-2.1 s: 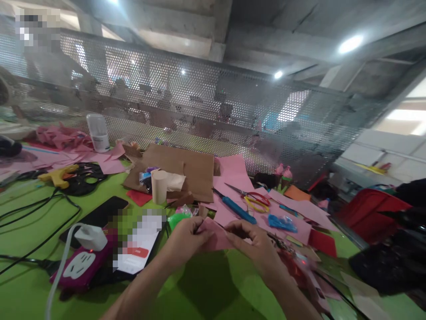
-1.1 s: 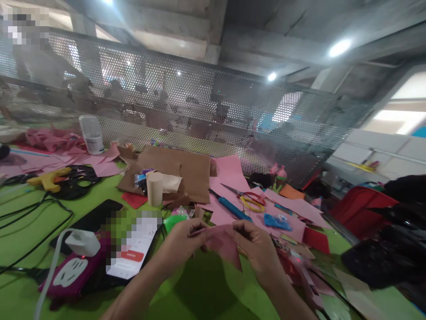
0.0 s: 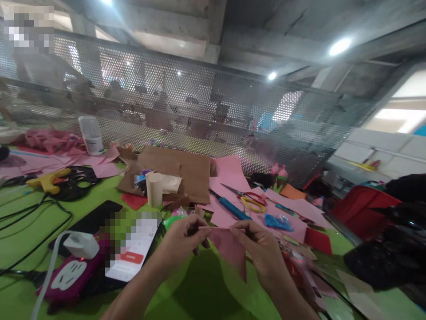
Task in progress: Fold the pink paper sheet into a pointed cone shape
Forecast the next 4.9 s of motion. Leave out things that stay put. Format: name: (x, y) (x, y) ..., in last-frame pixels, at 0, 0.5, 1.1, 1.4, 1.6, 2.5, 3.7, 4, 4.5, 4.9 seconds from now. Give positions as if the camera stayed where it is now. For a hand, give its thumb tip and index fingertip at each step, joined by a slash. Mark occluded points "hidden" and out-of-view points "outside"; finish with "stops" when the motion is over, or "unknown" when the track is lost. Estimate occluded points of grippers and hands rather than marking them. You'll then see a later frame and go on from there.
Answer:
folded pink paper sheet: (228, 246) (230, 243) (230, 244) (230, 244) (229, 244) (218, 239) (204, 241) (205, 245) (202, 247) (201, 250)
left hand: (213, 228)/(210, 234) (207, 226)/(207, 223) (205, 225)/(203, 228) (205, 224)/(201, 227) (204, 223)/(200, 220) (213, 234)/(215, 235) (206, 225)/(204, 229) (210, 226)/(208, 230) (208, 225)/(206, 231) (209, 227)/(206, 233)
right hand: (231, 228)/(231, 233) (235, 226)/(235, 230) (233, 228)/(233, 230) (234, 229)/(234, 232) (233, 229)/(233, 233) (222, 236)/(223, 242) (220, 238)/(221, 243) (221, 237)/(222, 244) (222, 240)/(222, 247) (220, 239)/(218, 245)

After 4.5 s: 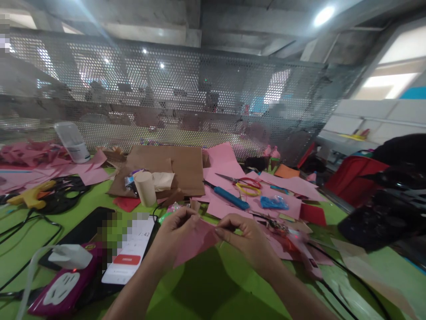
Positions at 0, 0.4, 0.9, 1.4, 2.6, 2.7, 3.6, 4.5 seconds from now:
folded pink paper sheet: (196, 239) (196, 242) (196, 246) (201, 222) (205, 221) (205, 222) (205, 228) (207, 231)
left hand: (201, 216)/(199, 222) (202, 218)/(200, 224) (205, 223)/(201, 229) (205, 222)/(200, 228) (203, 214)/(201, 223) (202, 212)/(200, 223) (201, 214)/(204, 222) (205, 217)/(208, 225)
right hand: (216, 228)/(218, 235) (214, 229)/(213, 234) (213, 231)/(213, 235) (221, 219)/(224, 227) (226, 213)/(227, 225) (225, 214)/(228, 227) (217, 224)/(223, 234) (214, 226)/(217, 233)

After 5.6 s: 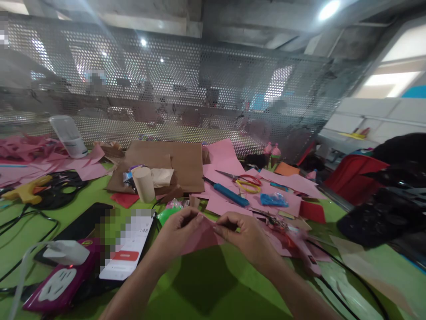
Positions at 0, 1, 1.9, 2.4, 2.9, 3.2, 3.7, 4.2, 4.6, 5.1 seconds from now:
folded pink paper sheet: (201, 236) (205, 234) (212, 224) (216, 221) (216, 220) (217, 220) (216, 221) (214, 222) (216, 226) (219, 231)
left hand: (204, 216)/(204, 222) (201, 214)/(197, 222) (201, 214)/(199, 220) (202, 217)/(203, 218) (200, 216)/(197, 222) (197, 216)/(196, 220) (198, 217)/(196, 222) (201, 219)/(199, 220) (199, 215)/(198, 215) (196, 220)/(199, 215)
right hand: (213, 226)/(215, 232) (226, 209)/(226, 215) (212, 223)/(213, 218) (219, 220)/(217, 213) (219, 219)/(218, 212) (221, 219)/(219, 213) (220, 219)/(217, 210) (218, 222)/(215, 210) (218, 224)/(216, 215) (224, 225)/(220, 222)

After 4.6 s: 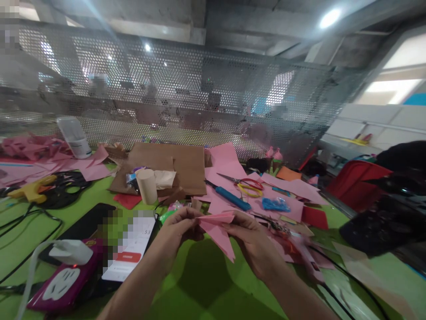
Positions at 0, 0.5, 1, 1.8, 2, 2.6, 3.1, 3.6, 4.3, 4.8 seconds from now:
folded pink paper sheet: (218, 229) (222, 234) (222, 237) (214, 223) (216, 223) (215, 227) (215, 229) (215, 231) (216, 225) (218, 227)
left hand: (201, 218)/(200, 218) (199, 223)/(202, 217) (209, 236)/(221, 216) (208, 228)/(211, 236) (209, 229)/(212, 237) (209, 230)/(210, 240) (207, 233)/(205, 243) (209, 232)/(206, 244) (213, 226)/(213, 237) (212, 226)/(215, 238)
right hand: (221, 227)/(218, 218) (227, 229)/(222, 225) (224, 231)/(220, 227) (225, 222)/(225, 208) (224, 220)/(222, 211) (224, 222)/(225, 220) (219, 227)/(218, 230) (222, 221)/(222, 226) (221, 221)/(222, 224) (222, 219)/(226, 211)

